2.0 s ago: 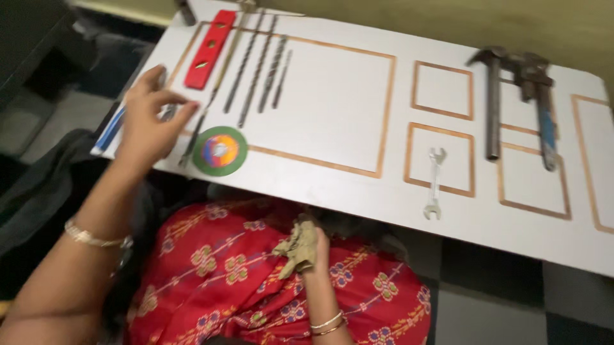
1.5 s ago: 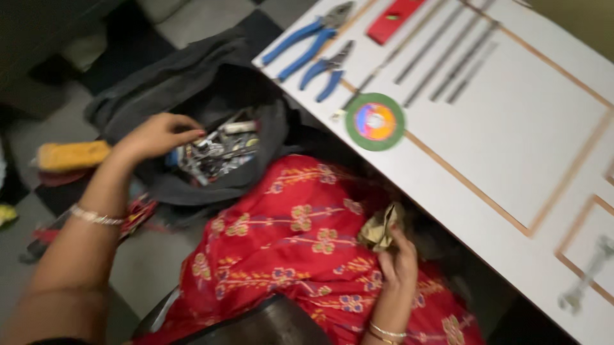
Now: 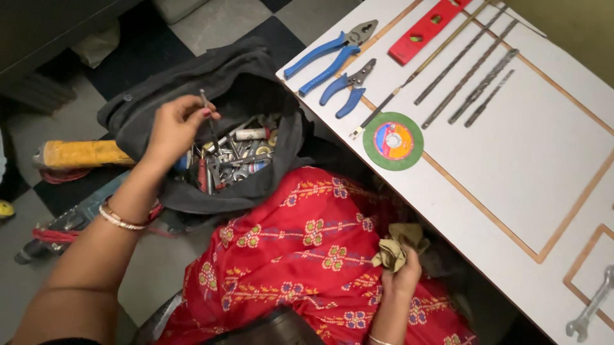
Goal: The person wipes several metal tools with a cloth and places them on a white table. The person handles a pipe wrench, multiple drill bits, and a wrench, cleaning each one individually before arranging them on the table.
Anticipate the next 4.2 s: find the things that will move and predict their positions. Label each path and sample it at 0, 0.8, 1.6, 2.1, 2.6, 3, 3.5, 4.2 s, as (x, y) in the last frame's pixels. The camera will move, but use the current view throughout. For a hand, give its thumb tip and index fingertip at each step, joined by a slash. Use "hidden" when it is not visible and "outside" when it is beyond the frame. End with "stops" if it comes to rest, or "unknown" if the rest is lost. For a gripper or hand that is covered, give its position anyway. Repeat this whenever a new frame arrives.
crumpled khaki cloth: (398, 246) (326, 297) (358, 292) (406, 284) (400, 290) (393, 253) (393, 268) (412, 272)
slim silver drill bit: (211, 123) (372, 241) (383, 256) (363, 261) (353, 263) (337, 273) (359, 249) (357, 264)
left hand: (208, 111)/(212, 107) (368, 246)/(378, 246) (380, 264)/(386, 267) (376, 279)/(383, 257) (365, 265)/(384, 260) (363, 239)/(384, 239) (373, 218)/(390, 233) (385, 252)/(398, 258)
right hand: (406, 244)/(403, 233) (339, 280)/(344, 238) (416, 259)/(389, 243) (454, 273)/(459, 254) (419, 293)/(404, 252) (416, 253)/(413, 238) (407, 265)/(421, 253) (413, 271)/(413, 241)

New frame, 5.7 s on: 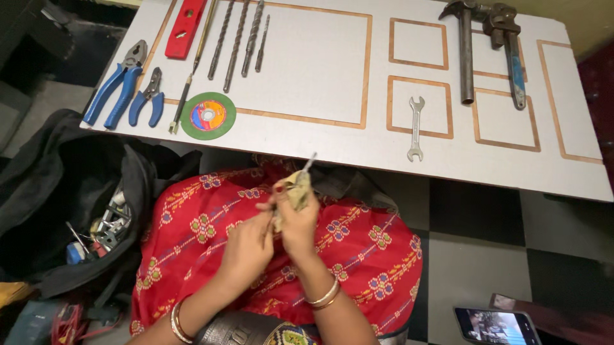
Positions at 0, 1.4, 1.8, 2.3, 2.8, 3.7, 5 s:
crumpled khaki cloth: (293, 195) (330, 213) (368, 201) (253, 224) (267, 227) (266, 201) (258, 227)
slim silver drill bit: (296, 181) (308, 225) (307, 225) (276, 209) (288, 208) (280, 189) (242, 172)
left hand: (270, 227)/(271, 222) (286, 235)/(282, 254) (274, 246)/(270, 264) (261, 241)/(252, 251) (271, 245)/(262, 255) (253, 223)/(262, 238) (247, 186)/(257, 181)
right hand: (282, 184)/(281, 183) (352, 173)/(337, 190) (402, 164)/(385, 184) (255, 241)/(255, 216) (291, 217)/(282, 211) (249, 223)/(244, 201) (252, 214)/(247, 212)

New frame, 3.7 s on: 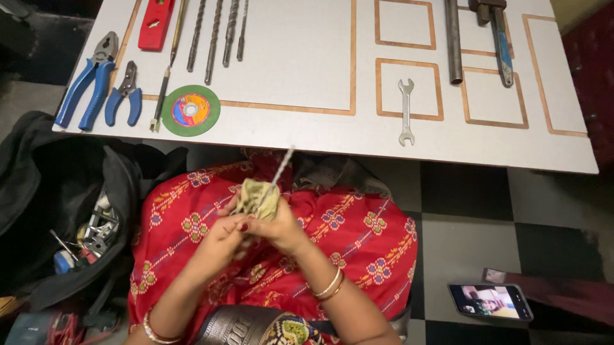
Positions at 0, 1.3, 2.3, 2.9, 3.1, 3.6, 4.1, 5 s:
crumpled khaki cloth: (257, 200) (251, 226) hidden hidden hidden hidden hidden hidden
slim silver drill bit: (272, 185) (230, 170) hidden (249, 43) (258, 27) (259, 32) (256, 38) (256, 38)
short dark-shanked drill bit: (242, 32) (242, 32) (262, 36) (276, 45) (280, 48) (279, 47) (277, 46) (271, 43)
black pencil: (160, 100) (160, 100) (160, 100) (160, 100) (160, 100) (160, 100) (169, 101) (183, 103)
left hand: (246, 221)/(256, 235) (236, 186)/(247, 179) (231, 44)/(229, 40) (249, 39)/(246, 36) (250, 40)/(252, 41) (252, 42)/(255, 44) (225, 22)/(223, 28) (180, 102)/(181, 97)
right hand: (240, 224)/(234, 201) (244, 213)/(238, 211) (262, 47)/(267, 55) (282, 41)/(284, 41) (286, 45)/(288, 46) (286, 49)/(285, 50) (283, 50)/(283, 51) (270, 48)/(277, 50)

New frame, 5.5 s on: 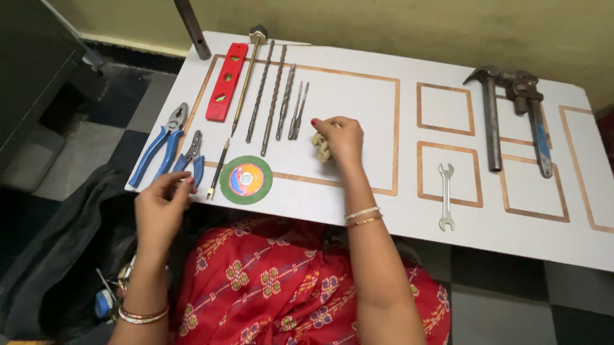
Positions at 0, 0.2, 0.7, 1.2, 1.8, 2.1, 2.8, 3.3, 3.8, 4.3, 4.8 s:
crumpled khaki cloth: (321, 147) (326, 159) (297, 124) (301, 129) (304, 127) (306, 129) (308, 126) stops
black pencil: (218, 170) (218, 166) (217, 164) (211, 156) stops
left hand: (190, 178)/(190, 172) (208, 184)/(199, 177) (211, 180)/(204, 181) (278, 129)/(274, 130) (282, 104)/(281, 104) (285, 104)/(283, 104) (283, 107)/(284, 107) stops
right hand: (314, 122)/(320, 130) (315, 134)/(319, 142) (297, 107)/(305, 109) (297, 114)/(308, 111) (301, 113)/(311, 111) (302, 112)/(313, 110) (305, 113)/(315, 112) (304, 112)/(314, 111) stops

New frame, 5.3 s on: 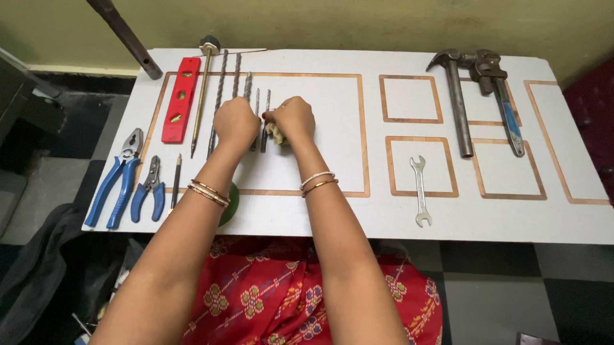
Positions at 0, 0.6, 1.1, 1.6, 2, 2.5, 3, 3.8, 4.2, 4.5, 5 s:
crumpled khaki cloth: (275, 133) (301, 141) (320, 284) (337, 267) (336, 266) (331, 265) (310, 267) outside outside outside outside
slim silver drill bit: (256, 117) (244, 118) stops
dark flat metal chisel: hidden hidden hidden hidden hidden (104, 308) (39, 315) (231, 306) (258, 325) (235, 321) (267, 313)
left hand: (253, 119)/(246, 117) (235, 121)/(222, 124) (25, 321)/(21, 324) (94, 301)/(100, 286) (123, 286)/(106, 297) (120, 279)/(118, 284) (29, 315)/(34, 310) (234, 321)/(234, 318) (263, 333)/(277, 330) (229, 314)/(241, 309) outside/(282, 320)
right hand: (265, 116)/(276, 122) (283, 117)/(290, 128) (328, 253)/(314, 266) (351, 241)/(337, 242) (353, 240)/(336, 241) (345, 239)/(329, 240) (336, 248)/(311, 244) outside/(236, 304) (269, 329)/(247, 317) outside/(243, 321) (281, 295)/(267, 303)

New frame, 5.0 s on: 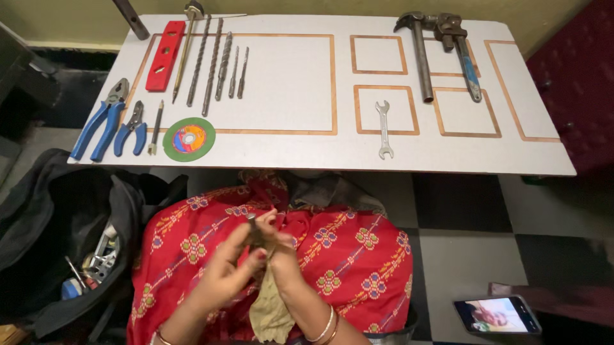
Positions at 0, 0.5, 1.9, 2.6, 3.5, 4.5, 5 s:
crumpled khaki cloth: (271, 307) (311, 224) (300, 211) (333, 229) (292, 204) (274, 217) (268, 228)
dark flat metal chisel: (255, 235) (225, 207) (290, 210) hidden hidden (278, 217) (255, 222)
left hand: (261, 252)/(267, 230) (237, 232)/(237, 220) (271, 223)/(272, 212) (292, 270)/(310, 262) (275, 239)/(273, 228) (261, 245)/(263, 213) (260, 230)/(264, 216)
right hand: (268, 229)/(256, 236) (356, 170)/(332, 188) (282, 203)/(285, 196) (345, 232)/(329, 247) (278, 199)/(286, 189) (266, 218)/(261, 203) (254, 236)/(253, 221)

